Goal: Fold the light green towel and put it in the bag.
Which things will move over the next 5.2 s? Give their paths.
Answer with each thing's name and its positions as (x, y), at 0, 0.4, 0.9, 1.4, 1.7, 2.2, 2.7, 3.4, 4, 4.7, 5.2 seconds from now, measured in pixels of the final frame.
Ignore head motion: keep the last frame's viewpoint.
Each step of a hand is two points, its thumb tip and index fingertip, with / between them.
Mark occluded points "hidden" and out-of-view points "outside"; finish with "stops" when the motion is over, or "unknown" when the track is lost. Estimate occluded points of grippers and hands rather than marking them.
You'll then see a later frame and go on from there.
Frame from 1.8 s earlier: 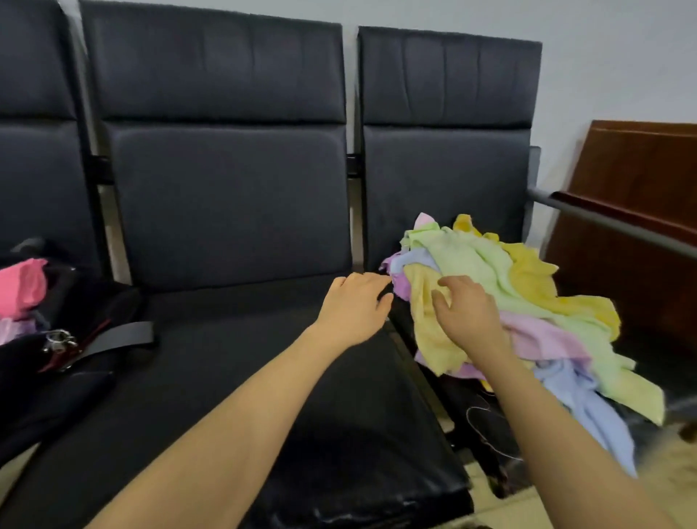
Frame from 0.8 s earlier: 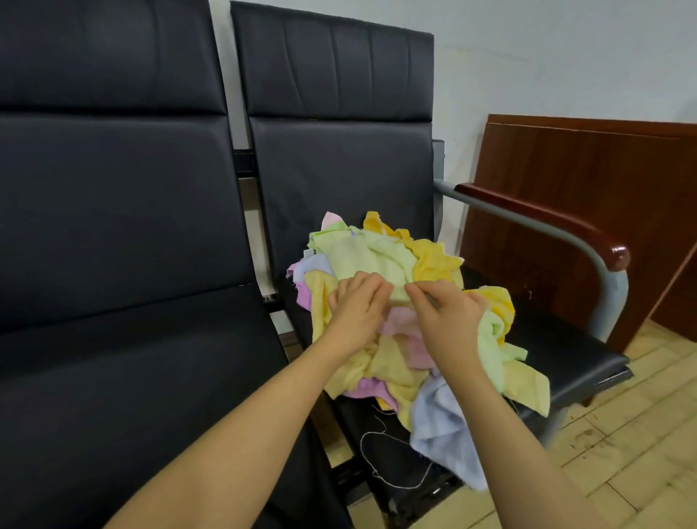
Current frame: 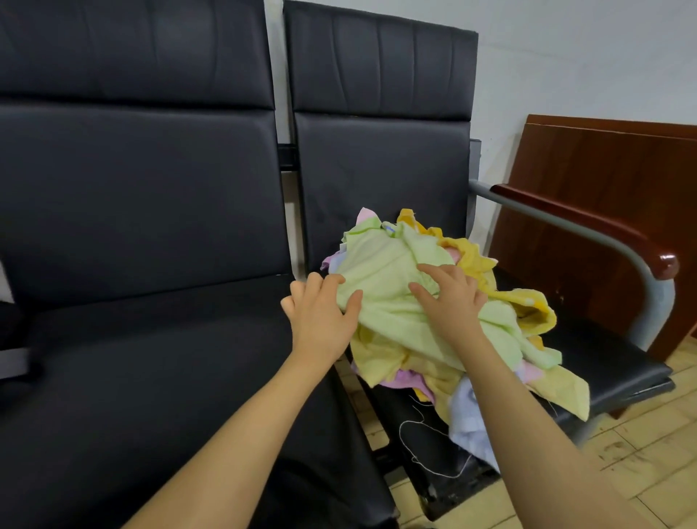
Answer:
light green towel: (405, 297) (404, 298) (408, 298) (359, 309) (243, 391) (205, 399) (203, 389) (205, 390) (178, 400) (152, 419) (165, 413)
left hand: (356, 287)/(341, 275) (359, 277)/(345, 273) (356, 290)/(345, 294) (263, 267)/(260, 276) (135, 331)/(134, 343) (78, 459)/(90, 419) (104, 408)/(115, 389) (74, 407)/(62, 417) (85, 342)/(100, 326) (103, 327)/(107, 361) (17, 329)/(36, 304)
right hand: (412, 282)/(418, 265) (405, 282)/(406, 285) (423, 287)/(420, 292) (360, 260)/(357, 267) (220, 315)/(214, 324) (194, 419)/(199, 392) (200, 366)/(207, 378) (185, 380)/(206, 398) (160, 332)/(148, 328) (112, 342)/(132, 339) (179, 307)/(162, 313)

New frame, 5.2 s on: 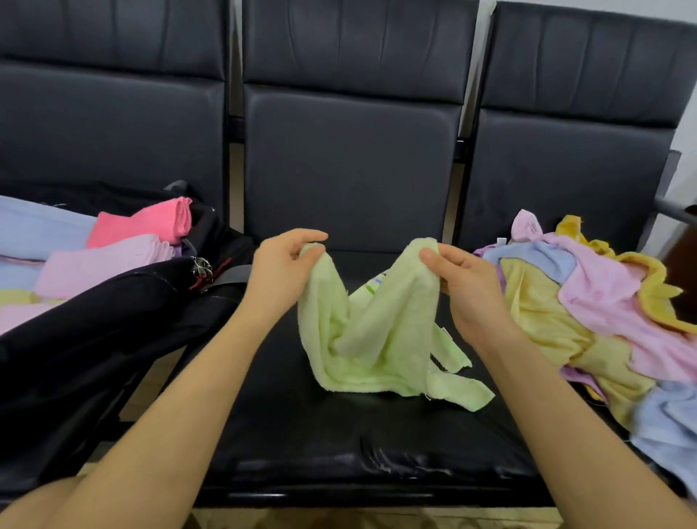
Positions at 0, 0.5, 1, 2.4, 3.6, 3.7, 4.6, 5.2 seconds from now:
light green towel: (381, 333) (377, 293) (401, 237) (384, 222) (374, 244) (376, 243) (388, 284) (385, 186)
left hand: (317, 246)/(327, 232) (272, 179)/(291, 167) (214, 87)/(243, 60) (236, 77)/(221, 51) (224, 94)/(226, 106) (229, 89)/(227, 103) (263, 172)/(262, 177) (261, 152)/(263, 154)
right hand: (423, 254)/(412, 255) (499, 198)/(488, 192) (575, 110)/(569, 96) (580, 94)/(596, 56) (569, 129)/(563, 123) (584, 120)/(575, 114) (533, 164)/(525, 170) (532, 154)/(525, 155)

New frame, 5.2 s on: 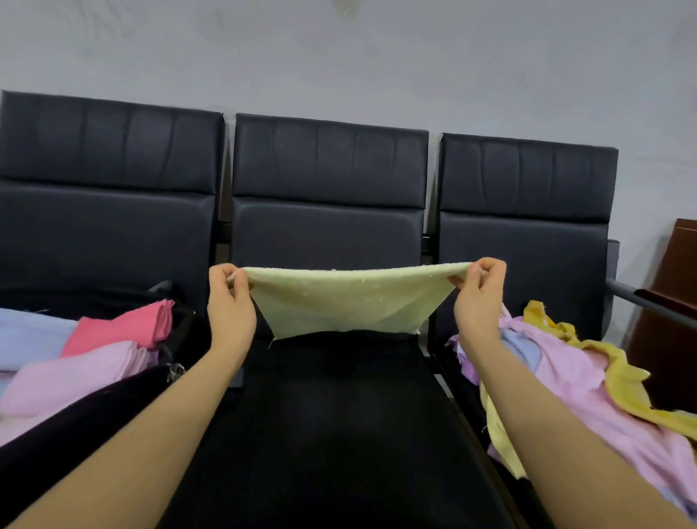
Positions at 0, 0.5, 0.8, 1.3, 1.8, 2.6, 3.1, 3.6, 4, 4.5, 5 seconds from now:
light green towel: (351, 300) (350, 453) (347, 447) (348, 444) (347, 465) (341, 471) (300, 472) (348, 475) (358, 472) (329, 448) (329, 448)
left hand: (239, 271)/(241, 272) (241, 388)/(235, 392) (253, 399)/(246, 402) (278, 394)/(266, 380) (306, 450)/(300, 414) (259, 441)/(268, 415) (280, 406)/(282, 375) (355, 407)/(353, 389) (351, 431)/(349, 410) (316, 442)/(314, 414) (321, 455)/(317, 426)
right hand: (477, 267)/(472, 267) (462, 384)/(457, 383) (446, 392)/(440, 394) (412, 374)/(417, 361) (379, 442)/(386, 411) (363, 471)/(356, 441) (303, 468)/(302, 437) (383, 453)/(380, 444) (396, 428)/(393, 412) (349, 446)/(347, 426) (345, 441)/(341, 441)

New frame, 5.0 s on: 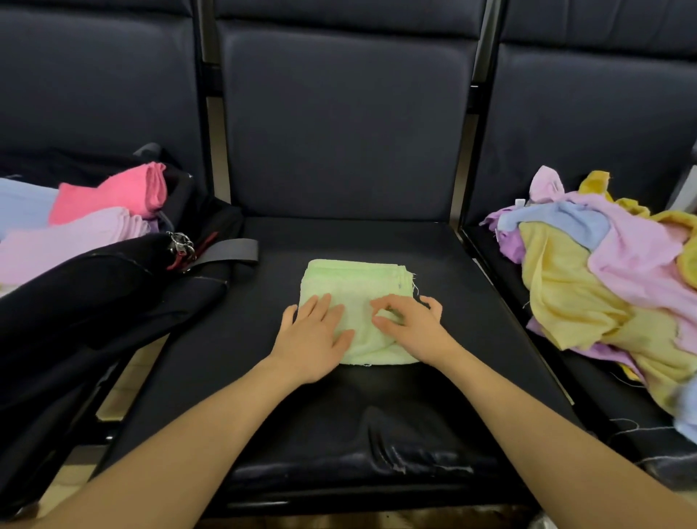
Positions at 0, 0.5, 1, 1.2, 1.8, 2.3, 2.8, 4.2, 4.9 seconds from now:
light green towel: (357, 311) (359, 315) (357, 308) (360, 308) (371, 313) (373, 315) (371, 321) outside (8, 292)
left hand: (348, 326)/(343, 300) (354, 350)/(347, 340) (359, 356)/(340, 340) (355, 353)/(334, 329) (333, 320)/(325, 322) (333, 285)/(318, 288) (337, 295)/(324, 293) outside outside
right hand: (375, 314)/(370, 314) (381, 357)/(378, 339) (377, 334)/(377, 335) (393, 318)/(391, 324) (406, 338)/(407, 327) (408, 289)/(417, 285) (395, 301)/(420, 298) (7, 162)/(65, 172) (66, 264)/(112, 237)

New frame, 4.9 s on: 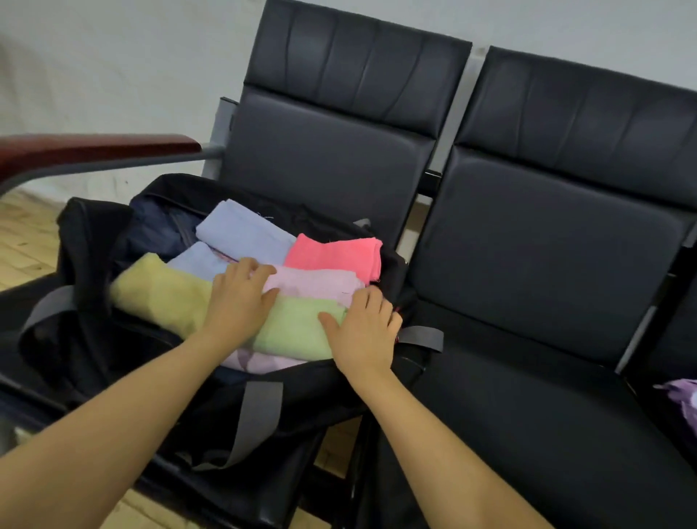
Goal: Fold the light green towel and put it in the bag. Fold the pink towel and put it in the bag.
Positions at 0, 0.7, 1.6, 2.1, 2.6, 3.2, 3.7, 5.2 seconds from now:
light green towel: (296, 327) (307, 328) (312, 318) stops
left hand: (273, 291)/(268, 280) (302, 298)/(295, 267) (696, 419)/(686, 386) outside outside outside outside outside
right hand: (324, 313)/(353, 299) (328, 307)/(330, 298) outside outside outside outside outside outside

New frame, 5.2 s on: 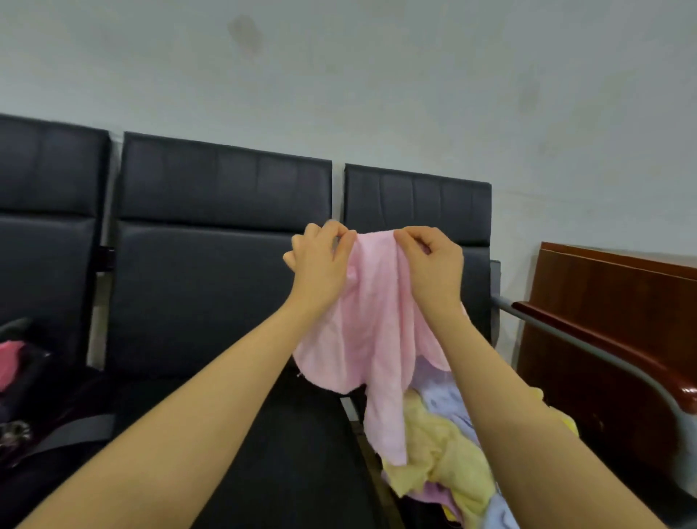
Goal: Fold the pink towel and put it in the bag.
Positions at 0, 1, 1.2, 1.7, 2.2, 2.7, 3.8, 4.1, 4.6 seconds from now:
pink towel: (376, 322) (227, 506) (242, 501) (226, 483) (229, 478) (217, 479) (177, 490) (145, 502) (161, 491)
left hand: (346, 229)/(347, 243) (183, 483)/(187, 487) (203, 495)/(215, 469) (195, 486)/(189, 459) (201, 454)/(190, 461) (191, 439)/(185, 445) (178, 407)/(177, 420) (149, 396)/(147, 408) (160, 402)/(159, 399)
right hand: (404, 235)/(398, 233) (260, 476)/(272, 471) (282, 491)/(290, 457) (257, 453)/(258, 421) (243, 486)/(253, 479) (251, 442)/(251, 446) (220, 415)/(219, 406) (176, 478)/(194, 449) (230, 396)/(223, 397)

